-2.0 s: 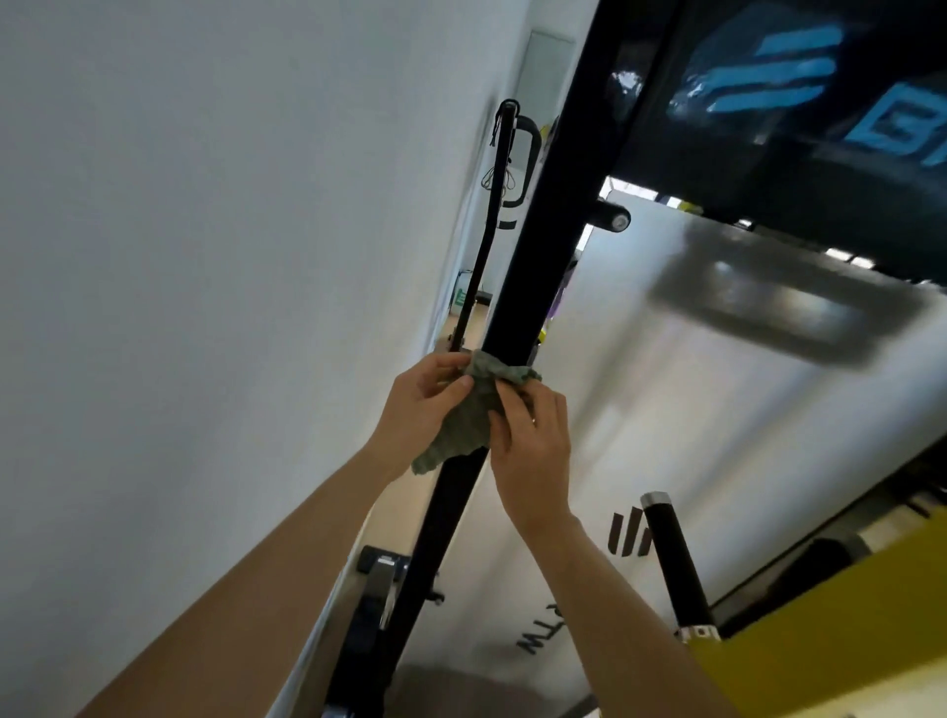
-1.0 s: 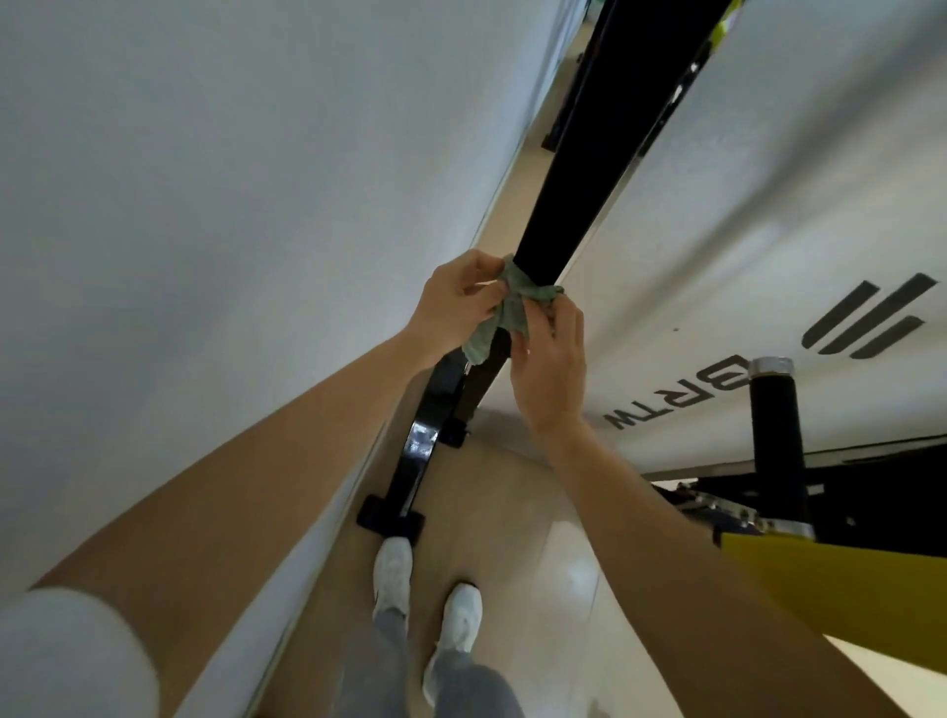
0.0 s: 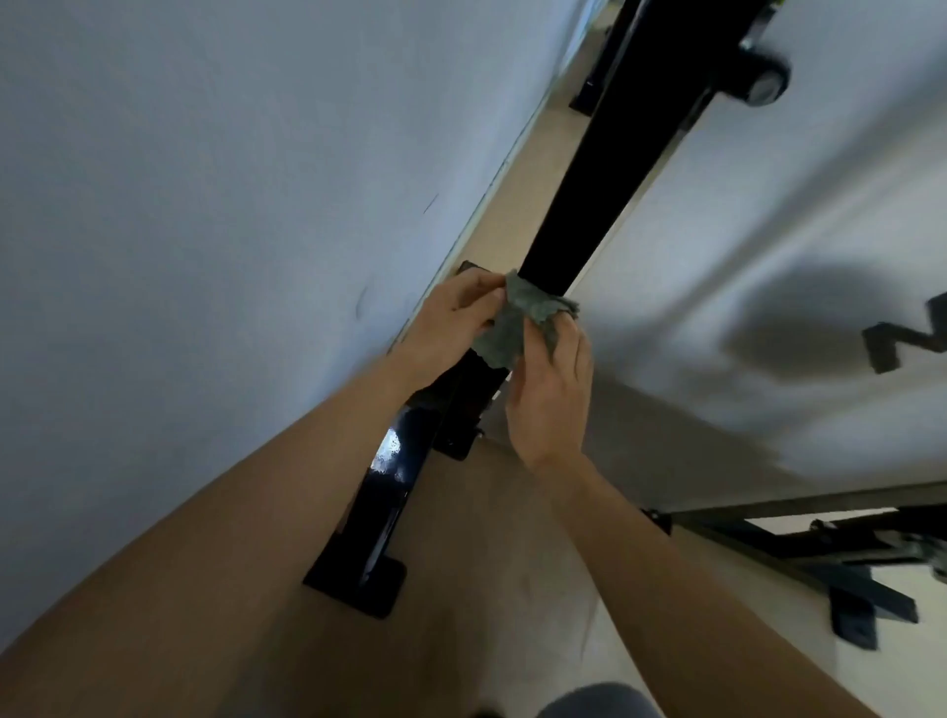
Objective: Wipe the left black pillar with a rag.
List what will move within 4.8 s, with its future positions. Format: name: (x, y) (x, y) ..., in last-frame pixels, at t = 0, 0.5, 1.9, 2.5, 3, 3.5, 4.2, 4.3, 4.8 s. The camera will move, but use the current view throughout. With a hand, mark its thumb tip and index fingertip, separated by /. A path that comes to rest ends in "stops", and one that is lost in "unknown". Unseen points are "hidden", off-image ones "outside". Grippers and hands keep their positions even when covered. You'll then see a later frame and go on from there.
gray-green rag: (518, 314) (480, 373) (449, 365) (430, 415) (425, 429) (401, 502) (361, 582) (364, 575) (398, 493)
left hand: (499, 295)/(512, 288) (475, 366)/(475, 367) (459, 359)/(475, 329) (419, 436)/(430, 404) (415, 450)/(417, 416) (401, 498)/(392, 491) (352, 606)/(351, 593) (354, 584)/(353, 569) (401, 511)/(391, 484)
right hand: (528, 355)/(537, 312) (479, 409)/(482, 377) (452, 398)/(466, 368) (445, 423)/(446, 400) (438, 421)/(451, 402) (410, 488)/(413, 476) (365, 572)/(375, 559) (369, 560)/(379, 546) (411, 480)/(419, 469)

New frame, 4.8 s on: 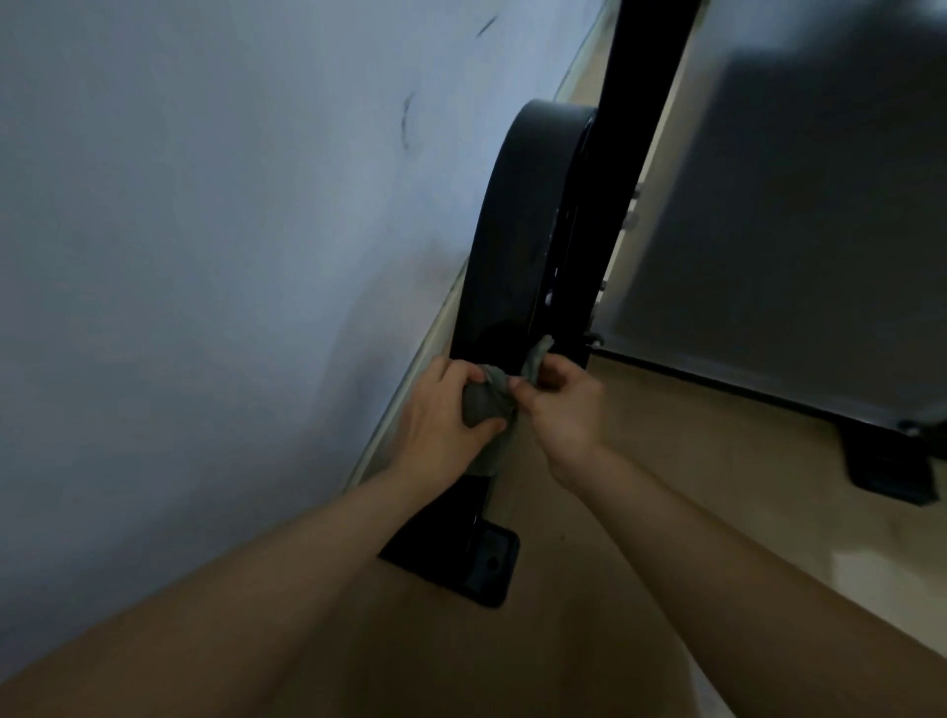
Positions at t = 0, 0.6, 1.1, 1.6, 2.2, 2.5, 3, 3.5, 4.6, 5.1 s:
gray-green rag: (493, 400) (526, 312) (440, 258) (450, 286) (459, 273) (471, 209) (458, 285) (483, 169) (416, 476) (497, 328)
left hand: (501, 424)/(481, 385) (523, 307)/(507, 298) (407, 223)/(406, 225) (463, 257)/(463, 267) (437, 200)/(477, 238) (431, 165)/(483, 199) (431, 171)/(474, 236) (451, 114)/(494, 157) (438, 419)/(433, 432) (488, 277)/(509, 282)
right hand: (510, 380)/(519, 364) (547, 274)/(533, 254) (518, 289)/(512, 244) (519, 307)/(543, 203) (505, 309)/(541, 192) (504, 310)/(542, 193) (504, 311)/(541, 193) (505, 309)/(542, 191) (505, 308)/(544, 194) (526, 276)/(507, 250)

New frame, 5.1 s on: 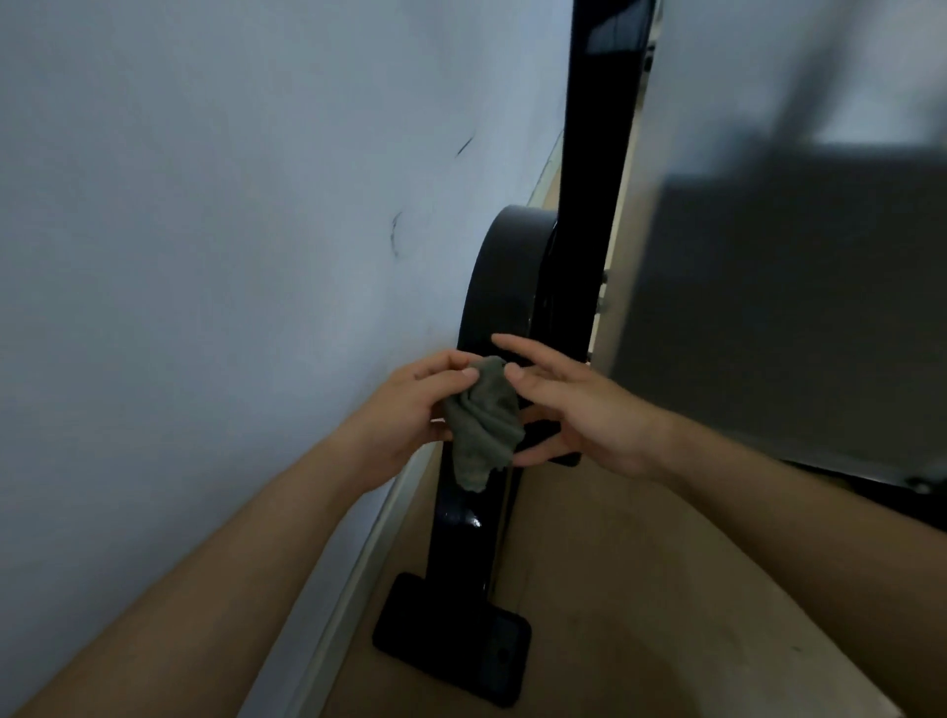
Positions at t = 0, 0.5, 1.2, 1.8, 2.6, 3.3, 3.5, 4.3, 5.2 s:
gray-green rag: (482, 420) (577, 372) (555, 328) (545, 388) (512, 551) (548, 366) (545, 354) (536, 422) (564, 391)
left hand: (471, 374)/(492, 375) (486, 421)/(492, 349) (486, 436)/(496, 361) (485, 437)/(495, 361) (481, 441)/(493, 363) (486, 440)/(492, 364) (485, 439)/(492, 365) (484, 439)/(490, 364) (485, 445)/(495, 371)
right hand: (504, 374)/(487, 348) (593, 359)/(593, 348) (562, 304)/(546, 302) (556, 354)/(534, 363) (530, 494)/(499, 523) (576, 320)/(536, 338) (566, 308)/(522, 324) (545, 370)/(517, 398) (570, 378)/(564, 368)

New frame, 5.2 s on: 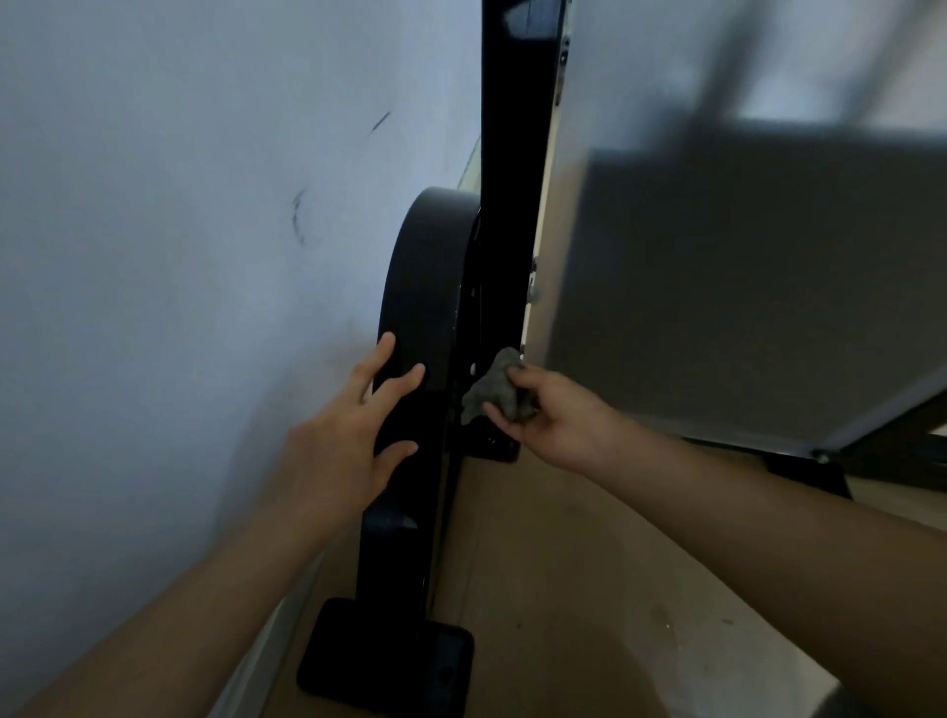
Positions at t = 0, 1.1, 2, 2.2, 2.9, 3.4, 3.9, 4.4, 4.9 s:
gray-green rag: (497, 388) (492, 320) (483, 418) (470, 404) (449, 393) (454, 405) (455, 409) (449, 472) (452, 532)
right hand: (503, 374)/(496, 364) (481, 305)/(499, 287) (484, 410)/(482, 400) (474, 429)/(465, 423) (470, 465)/(432, 419) (471, 485)/(439, 433) (496, 461)/(445, 425) (466, 498)/(430, 493) (456, 522)/(436, 500)

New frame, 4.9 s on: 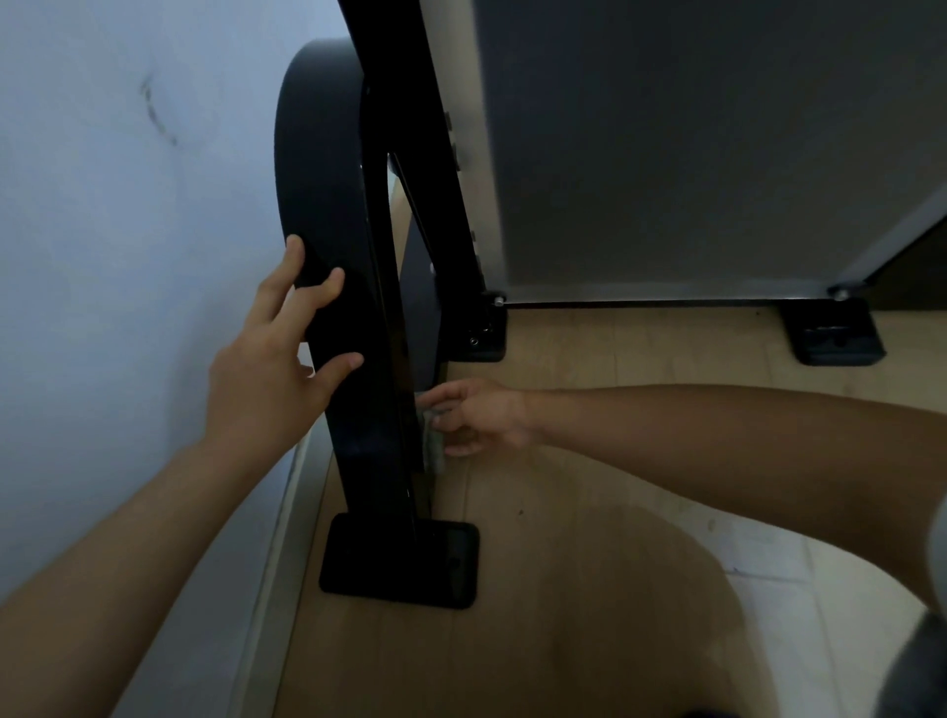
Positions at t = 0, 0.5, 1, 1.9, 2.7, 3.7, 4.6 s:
gray-green rag: (434, 437) (406, 339) (398, 365) outside hidden hidden hidden
left hand: (354, 362)/(337, 277) (353, 361)/(332, 275) (350, 353)/(336, 278) outside unknown
right hand: (434, 426)/(413, 408) (410, 319)/(386, 301) (392, 349)/(405, 334) (358, 19)/outside unknown

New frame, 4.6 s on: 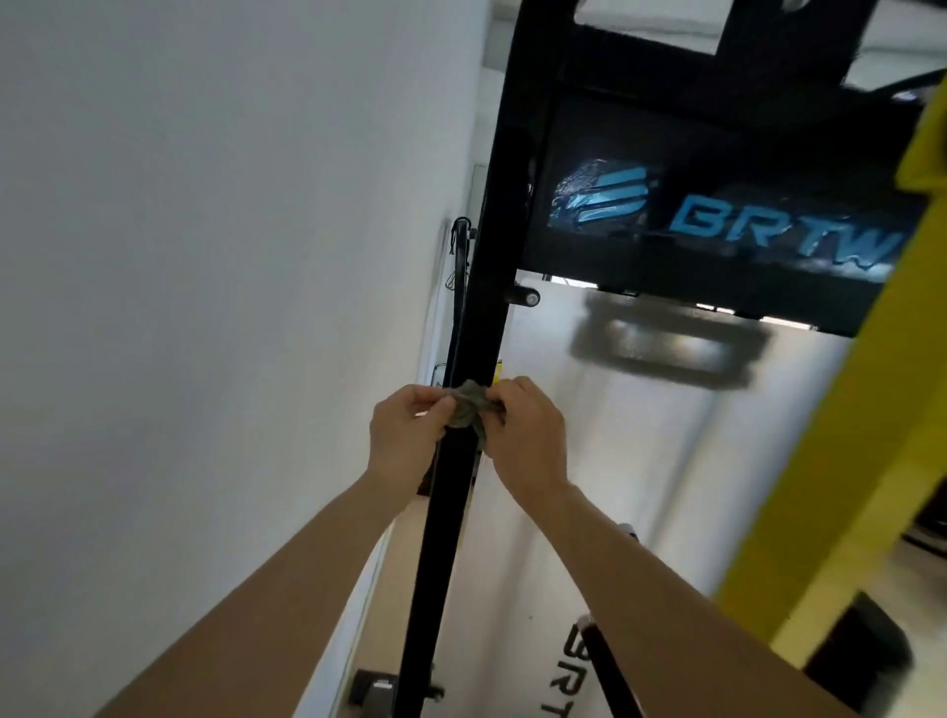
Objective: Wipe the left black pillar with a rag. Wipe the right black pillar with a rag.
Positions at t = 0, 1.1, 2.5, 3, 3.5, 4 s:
gray-green rag: (469, 407) outside outside outside outside outside
left hand: (449, 404)/(451, 401) outside outside outside outside outside
right hand: (490, 407)/(491, 411) outside outside outside outside outside

